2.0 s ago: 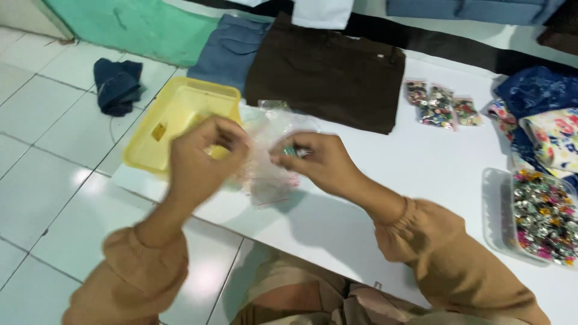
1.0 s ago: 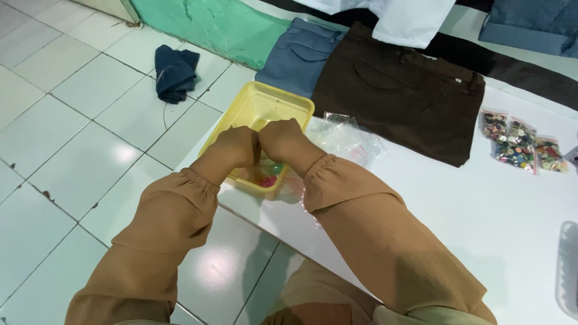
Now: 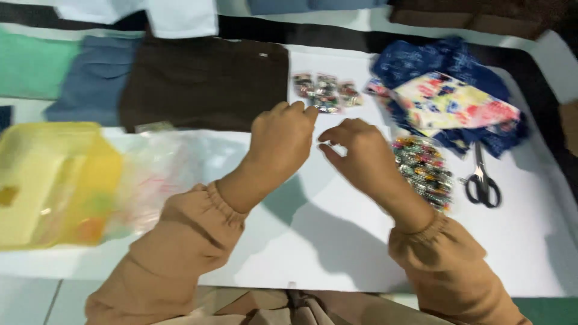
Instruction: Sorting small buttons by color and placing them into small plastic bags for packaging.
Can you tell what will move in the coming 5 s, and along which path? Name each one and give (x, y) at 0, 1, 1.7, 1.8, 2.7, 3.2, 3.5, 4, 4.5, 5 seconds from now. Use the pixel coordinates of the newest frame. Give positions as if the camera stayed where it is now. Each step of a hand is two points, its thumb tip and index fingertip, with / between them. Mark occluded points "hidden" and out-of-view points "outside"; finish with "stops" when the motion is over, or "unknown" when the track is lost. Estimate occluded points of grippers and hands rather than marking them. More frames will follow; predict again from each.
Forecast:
orange button: hidden hidden hidden hidden (320, 156) (308, 154) stops
orange button: hidden hidden hidden hidden (342, 172) (313, 155) stops
left hand: (301, 129)/(306, 125) (424, 156)/(423, 151) (421, 153)/(423, 151) (423, 153)/(425, 150) (322, 156)/(322, 153) (306, 154)/(308, 153) (307, 158)/(308, 151) (306, 163)/(312, 146) (378, 146)/(384, 137) (398, 138)/(402, 133)
right hand: (325, 147)/(322, 140) (436, 157)/(432, 148) (425, 167)/(426, 159) (425, 167)/(427, 159) (344, 173)/(342, 169) (318, 161)/(316, 154) (319, 161)/(316, 155) (318, 163)/(314, 154) (417, 135)/(415, 126) (417, 136)/(412, 131)

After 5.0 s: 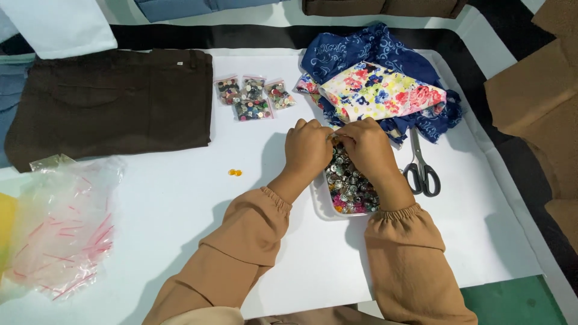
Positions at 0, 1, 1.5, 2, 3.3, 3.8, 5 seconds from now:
orange button: hidden hidden (246, 160) (230, 180) stops
orange button: hidden hidden (278, 160) (237, 179) stops
left hand: (326, 141)/(330, 135) (328, 142)/(330, 137) (243, 163)/(244, 157) (225, 185)/(227, 182) (289, 189)/(295, 180) (330, 196)/(324, 187) (329, 191)/(327, 194)
right hand: (344, 138)/(338, 132) (342, 141)/(339, 137) (284, 160)/(282, 164) (240, 185)/(237, 181) (339, 166)/(337, 156) (362, 177)/(355, 165) (360, 172)/(358, 170)

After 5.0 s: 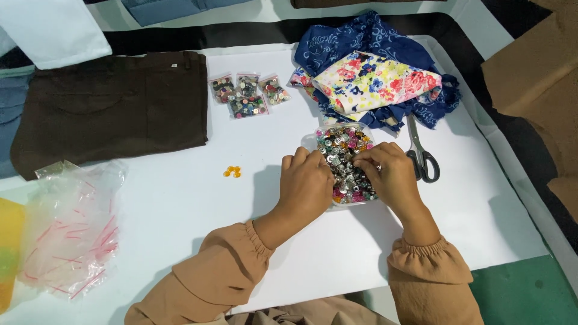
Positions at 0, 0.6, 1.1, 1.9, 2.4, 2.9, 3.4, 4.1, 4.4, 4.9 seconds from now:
orange button: hidden (295, 174) (223, 177) (229, 181) stops
orange button: hidden (315, 163) (229, 175) (236, 179) stops
left hand: (328, 181)/(326, 184) (294, 177)/(291, 177) (216, 181)/(214, 180) (220, 184)/(221, 166) (228, 175)/(234, 164) (343, 205)/(342, 199) (359, 196)/(357, 182) (333, 195)/(332, 194) (336, 197)/(333, 199) (335, 200)/(337, 201)
right hand: (358, 160)/(356, 158) (315, 162)/(311, 167) (234, 180)/(229, 177) (236, 185)/(230, 165) (275, 176)/(268, 157) (386, 186)/(379, 172) (373, 184)/(369, 171) (384, 195)/(378, 194) (383, 193)/(376, 191) (384, 196)/(374, 192)

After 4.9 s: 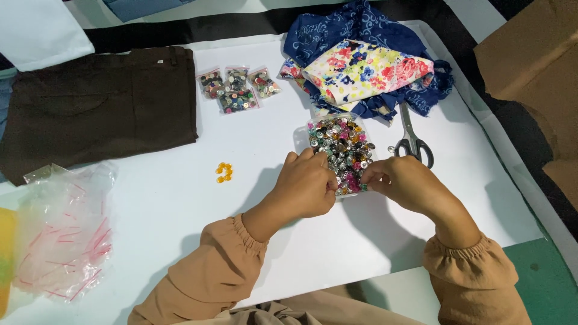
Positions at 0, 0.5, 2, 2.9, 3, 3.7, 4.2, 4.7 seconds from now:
orange button: hidden (345, 189) (221, 186) stops
left hand: (326, 192)/(328, 193) (329, 192)/(327, 193) (214, 192)/(213, 184) (211, 196)/(209, 177) (211, 196)/(209, 179) (20, 259)/(10, 242) (29, 258)/(12, 247) (0, 260)/outside
right hand: (375, 186)/(365, 182) (358, 193)/(350, 183) (226, 188)/(224, 182) (237, 182)/(224, 171) (237, 183)/(224, 172) (105, 252)/(80, 258) (43, 241)/(36, 242) (18, 254)/(12, 254)

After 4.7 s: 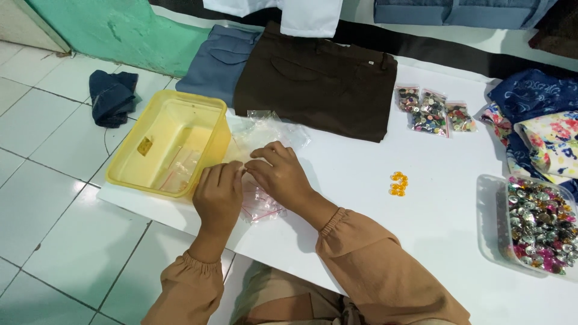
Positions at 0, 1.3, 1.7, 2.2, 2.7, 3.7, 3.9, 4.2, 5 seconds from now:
small clear zip bag: hidden (239, 194) (230, 187) (345, 161) (397, 149) (386, 164) (391, 178) (393, 182) (385, 159)
left hand: (239, 167)/(238, 165) (237, 196)/(234, 184) (232, 193)/(231, 175) (332, 160)/(321, 127) (392, 148)/(394, 144) (379, 168)/(380, 169) (399, 182)/(392, 177) (404, 198)/(413, 155) (396, 174)/(388, 139)
right hand: (251, 169)/(248, 166) (260, 190)/(256, 179) (262, 193)/(255, 163) (360, 161)/(358, 159) (403, 154)/(400, 155) (395, 167)/(392, 165) (401, 179)/(394, 170) (396, 188)/(399, 183) (407, 195)/(405, 184)

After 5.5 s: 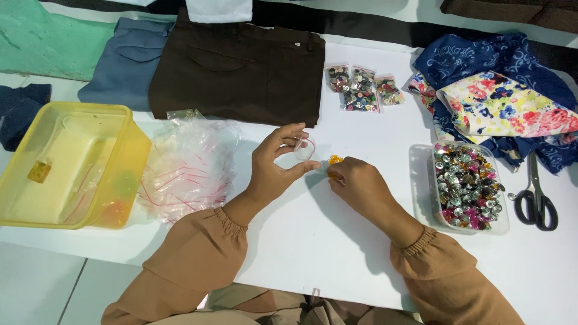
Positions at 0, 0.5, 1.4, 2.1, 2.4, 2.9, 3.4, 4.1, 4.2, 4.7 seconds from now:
small clear zip bag: (303, 150) (317, 162) (331, 171) (313, 164) (311, 165) (312, 165) (318, 164) (313, 170) (304, 168) (305, 166)
left hand: (319, 164)/(302, 126) (333, 178)/(318, 135) (326, 200)/(326, 139) (324, 178)/(323, 148) (321, 175)/(324, 148) (320, 175)/(322, 149) (322, 177)/(323, 151) (329, 177)/(322, 151) (326, 172)/(319, 143) (322, 168)/(318, 146)
right hand: (334, 182)/(332, 171) (332, 160)/(333, 149) (347, 167)/(346, 143) (340, 161)/(334, 155) (338, 173)/(332, 163) (333, 166)/(333, 158) (329, 157)/(325, 148) (343, 156)/(338, 145) (350, 159)/(346, 146) (348, 161)/(342, 146)

